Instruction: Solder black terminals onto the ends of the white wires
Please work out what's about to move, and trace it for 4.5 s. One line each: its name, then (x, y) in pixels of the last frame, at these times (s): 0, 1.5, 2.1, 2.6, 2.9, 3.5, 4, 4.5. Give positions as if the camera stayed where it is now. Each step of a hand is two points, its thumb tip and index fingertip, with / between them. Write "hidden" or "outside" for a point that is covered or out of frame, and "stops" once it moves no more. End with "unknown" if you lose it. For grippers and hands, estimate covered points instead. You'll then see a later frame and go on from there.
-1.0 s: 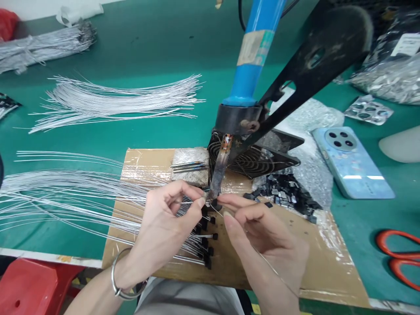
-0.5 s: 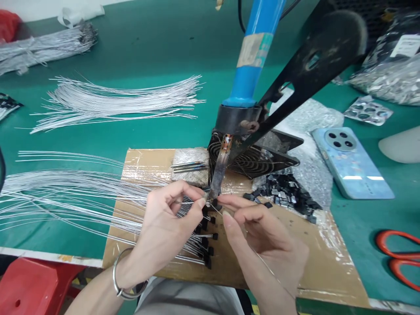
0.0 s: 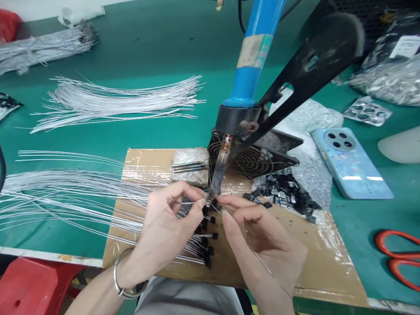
thin solder wire: (252, 250) (249, 253) (246, 253) (246, 253) (246, 252) (246, 254) (263, 250) hidden
left hand: (203, 201)/(204, 207) (201, 203)/(204, 210) (202, 203)/(205, 210) (203, 204)/(206, 211) (203, 205)/(206, 212) (202, 205)/(206, 212) (193, 206)/(195, 212) (143, 132)/(150, 132)
right hand: (223, 216)/(232, 231) (220, 218)/(225, 229) (218, 221)/(223, 225) (219, 218)/(222, 226) (219, 219)/(222, 226) (218, 219)/(221, 223) (297, 214)/(281, 209) (342, 226)/(299, 213)

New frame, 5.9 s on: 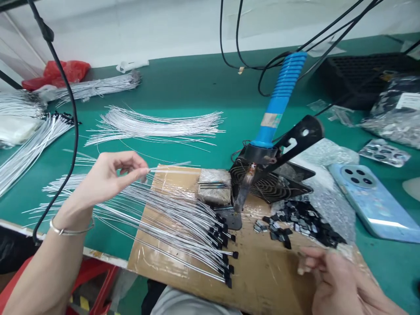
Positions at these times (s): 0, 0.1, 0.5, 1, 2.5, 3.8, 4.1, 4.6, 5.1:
thin solder wire: hidden hidden (260, 285) (265, 298) (269, 287) (277, 277) (277, 273) (279, 271) (282, 272)
white wire pair: (136, 171) (132, 185) (141, 221) (149, 218) (153, 202) (155, 219) stops
left hand: (151, 173)/(147, 176) (148, 193)/(144, 197) (153, 225)/(155, 229) (180, 240)/(193, 244) (217, 254)/(225, 262) (227, 240)/(222, 250) (229, 239)/(224, 251) stops

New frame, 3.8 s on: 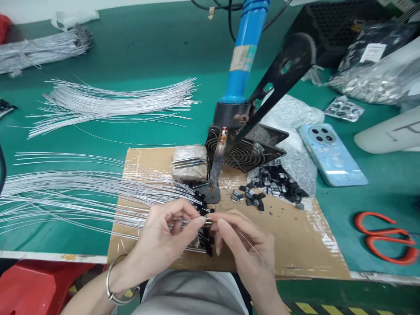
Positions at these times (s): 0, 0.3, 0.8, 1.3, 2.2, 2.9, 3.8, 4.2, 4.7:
thin solder wire: (249, 244) (249, 241) (251, 238) (254, 240) (254, 236) (257, 240) (256, 240) (259, 237) (254, 240)
right hand: (217, 220)/(209, 221) (215, 223)/(208, 218) (217, 223)/(212, 224) (218, 222)/(210, 223) (218, 219)/(212, 222) (224, 217)/(214, 210) (218, 221)/(213, 221) (220, 222)/(214, 225) (220, 220)/(213, 216)

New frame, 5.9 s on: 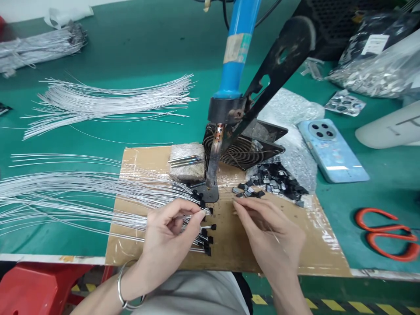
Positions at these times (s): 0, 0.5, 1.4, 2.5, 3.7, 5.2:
thin solder wire: (274, 236) (263, 236) (254, 242) (251, 231) (254, 229) (249, 232)
white wire pair: (120, 216) (123, 214) (124, 213) (124, 195) stops
small black terminal: (234, 200) (215, 210) (213, 212) (208, 194) stops
left hand: (199, 214)/(200, 220) (202, 214)/(203, 223) (204, 212)/(205, 224) (200, 194)/(200, 200) (199, 192)/(201, 197) (200, 194)/(200, 201)
right hand: (238, 205)/(235, 202) (219, 206)/(219, 207) (228, 208)/(216, 206) (226, 207)/(233, 223) (225, 204)/(235, 220) (223, 204)/(232, 220)

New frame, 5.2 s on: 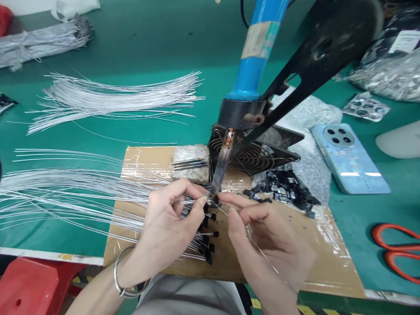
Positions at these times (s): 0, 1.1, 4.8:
left hand: (203, 199)/(204, 208) (202, 201)/(204, 209) (167, 219)/(174, 209)

